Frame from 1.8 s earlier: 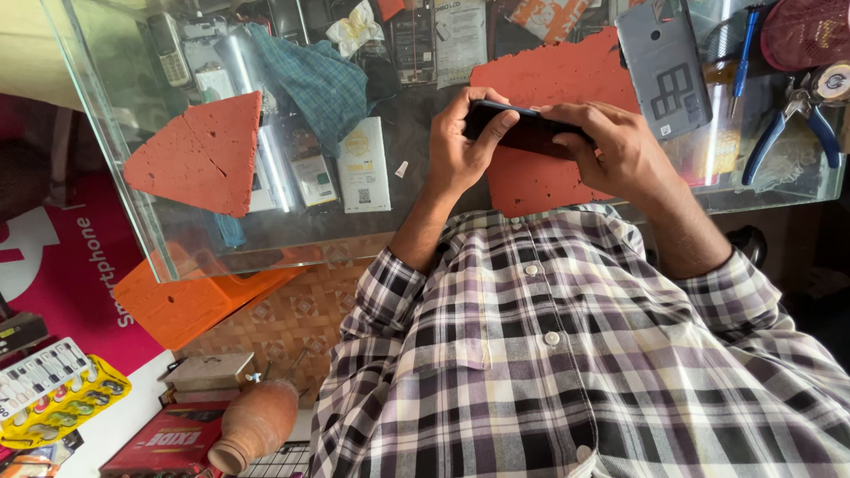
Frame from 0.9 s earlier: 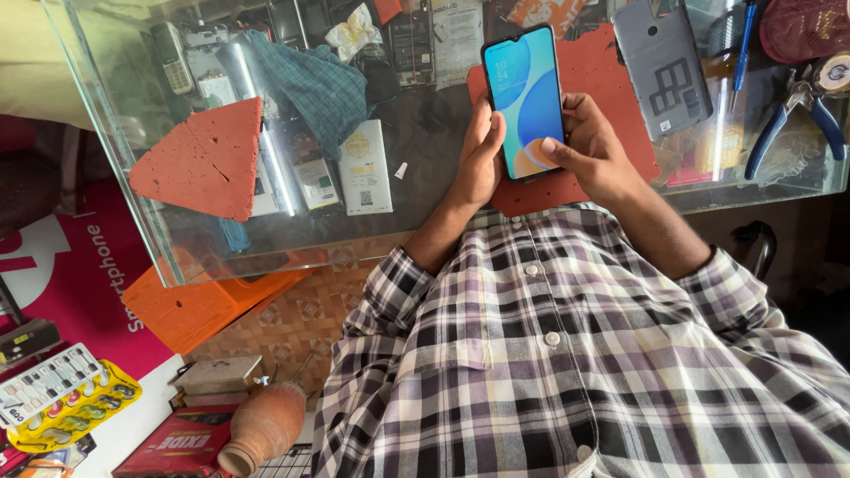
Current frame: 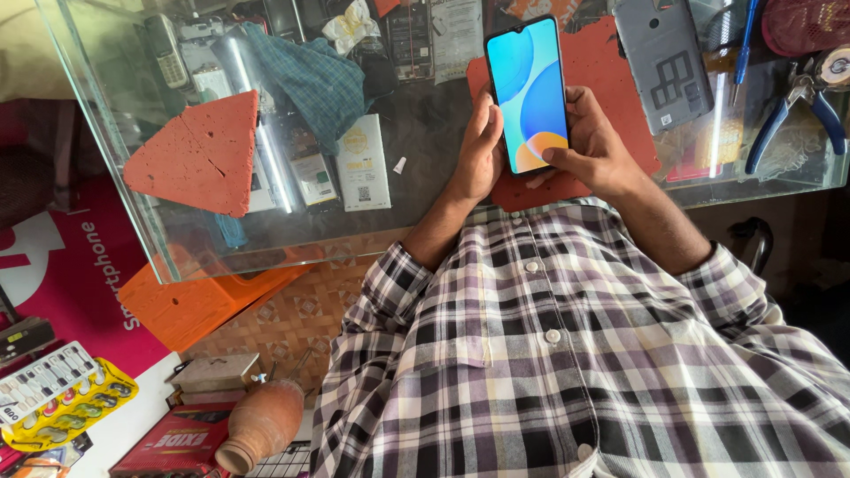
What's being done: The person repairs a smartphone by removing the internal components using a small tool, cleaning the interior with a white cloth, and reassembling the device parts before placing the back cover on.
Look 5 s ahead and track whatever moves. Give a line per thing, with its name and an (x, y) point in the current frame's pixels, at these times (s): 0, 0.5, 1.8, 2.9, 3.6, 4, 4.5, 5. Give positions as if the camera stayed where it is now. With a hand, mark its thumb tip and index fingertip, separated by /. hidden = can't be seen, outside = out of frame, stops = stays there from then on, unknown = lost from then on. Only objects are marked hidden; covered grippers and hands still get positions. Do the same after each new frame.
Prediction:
smartphone without back cover: (529, 96) (536, 95) (557, 84) (546, 88) (545, 89) (541, 93) (541, 99) (541, 108)
left hand: (492, 108)/(510, 72) (511, 117)/(523, 75) (509, 138)/(512, 75) (505, 113)/(508, 77) stops
right hand: (543, 149)/(546, 97) (546, 145)/(553, 102) (565, 126)/(567, 88) (552, 167)/(557, 84) (594, 105)/(558, 88) (545, 149)/(556, 86) (559, 126)/(551, 91) (590, 97)/(580, 66)

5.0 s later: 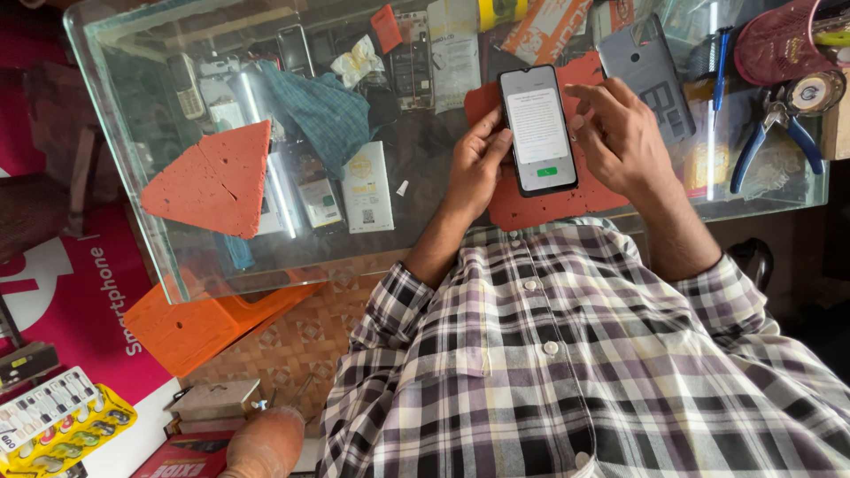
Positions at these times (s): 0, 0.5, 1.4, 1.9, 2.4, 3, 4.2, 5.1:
smartphone without back cover: (538, 130) (541, 127) (538, 125) (539, 123) (537, 124) (536, 122) (535, 121) (554, 123)
left hand: (508, 132)/(510, 100) (509, 131)/(509, 102) (510, 130)/(507, 102) (509, 129)/(507, 100) (506, 132)/(506, 103) (505, 129)/(504, 101) (503, 134)/(504, 101) (513, 150)/(516, 110)
right hand: (582, 120)/(572, 92) (582, 140)/(562, 133) (582, 167)/(558, 147) (589, 171)/(564, 148) (587, 182)/(558, 150) (579, 188)/(555, 170) (574, 156)/(566, 109) (572, 155)/(586, 146)

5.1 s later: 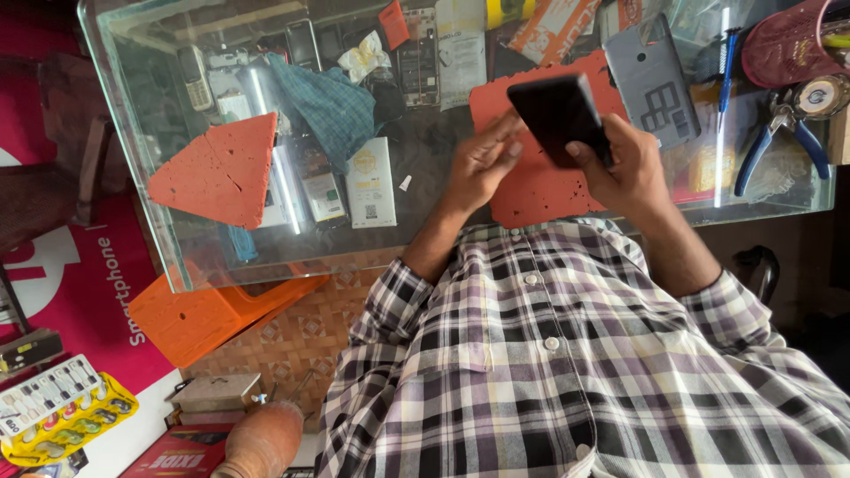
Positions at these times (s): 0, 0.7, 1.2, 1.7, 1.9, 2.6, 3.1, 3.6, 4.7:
smartphone without back cover: (562, 119) (563, 134) (557, 131) (550, 136) (552, 136) (551, 134) (551, 134) (562, 135) (546, 136)
black and white glue tube: hidden hidden hidden hidden (669, 21) (477, 131) (411, 100) stops
left hand: (519, 146)/(523, 106) (554, 173)/(556, 132) (551, 176)/(560, 140) (522, 166)/(555, 144) (542, 167)/(554, 145) (464, 120)/(462, 100) (409, 91)/(388, 65) (565, 164)/(550, 116) (577, 173)/(584, 114)
right hand: (578, 152)/(593, 143) (650, 136)/(644, 112) (666, 36)/(683, 12) (659, 1)/(665, 3) (660, 37)/(675, 13) (631, 108)/(640, 88) (726, 95)/(743, 88) outside (657, 126)/(668, 129)

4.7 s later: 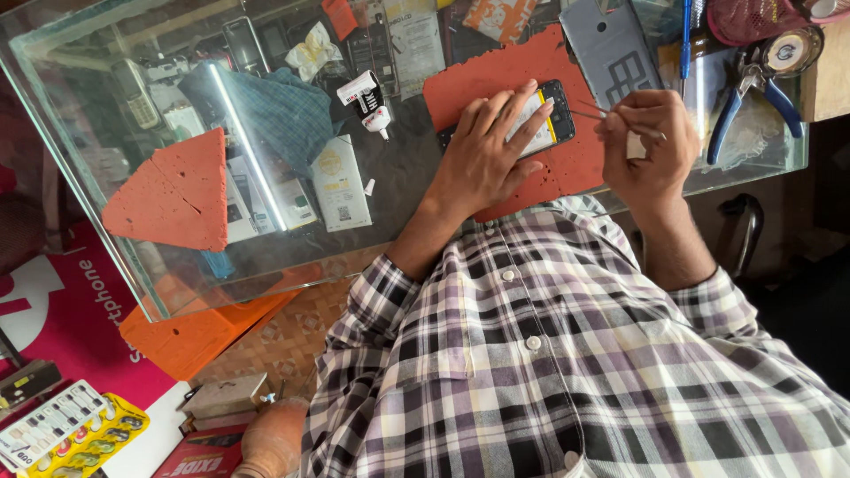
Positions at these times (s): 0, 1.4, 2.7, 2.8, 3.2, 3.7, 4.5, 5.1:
smartphone without back cover: (509, 127) (507, 119) (511, 122) (509, 126) (496, 116) (492, 113) (477, 121) (473, 121)
metal tweezers: (618, 119) (590, 147) (592, 136) (602, 126) (599, 121) (608, 133) (568, 172) (571, 172)
left hand: (545, 163)/(544, 102) (542, 157)/(556, 93) (543, 148)/(534, 92) (538, 155)/(525, 101) (497, 133)/(517, 103) (555, 165)/(542, 101) (517, 174)/(518, 136) (516, 175)/(518, 137)
right hand: (620, 109)/(632, 112) (571, 114)/(579, 113) (575, 107)/(581, 105) (580, 99)/(585, 95) (570, 96)/(575, 94) (586, 113)/(595, 103) (556, 158)/(559, 155) (551, 155)/(557, 153)

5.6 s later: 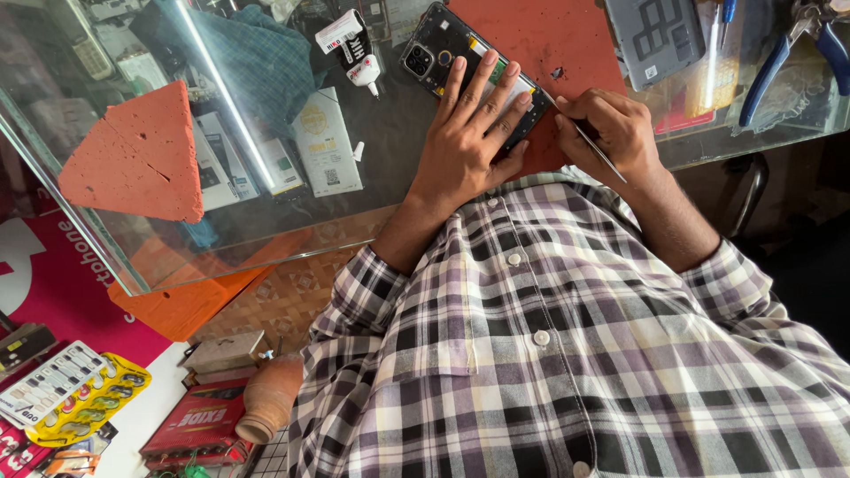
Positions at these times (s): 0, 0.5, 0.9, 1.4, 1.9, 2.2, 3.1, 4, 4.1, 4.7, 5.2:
metal tweezers: (588, 139) (588, 138) (569, 122) (529, 80) (490, 44) (522, 55) (562, 95) (595, 134) (588, 132) (588, 131) (608, 131)
right hand: (562, 118)/(565, 111) (559, 113)/(566, 111) (537, 97)/(547, 94) (498, 62)/(512, 59) (461, 28)/(465, 21) (484, 42)/(500, 37) (527, 81)/(541, 76) (566, 118)/(571, 114) (560, 116)/(568, 112) (564, 115)/(573, 113) (570, 112)/(578, 109)

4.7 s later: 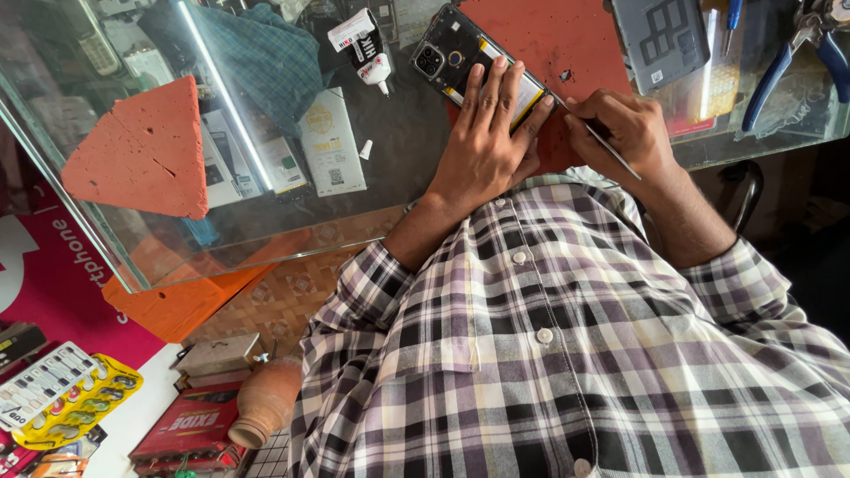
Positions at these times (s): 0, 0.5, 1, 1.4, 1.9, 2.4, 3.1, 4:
metal tweezers: (598, 137) (618, 137) (611, 139) (608, 134) (607, 136) (604, 134) (611, 136) (601, 132)

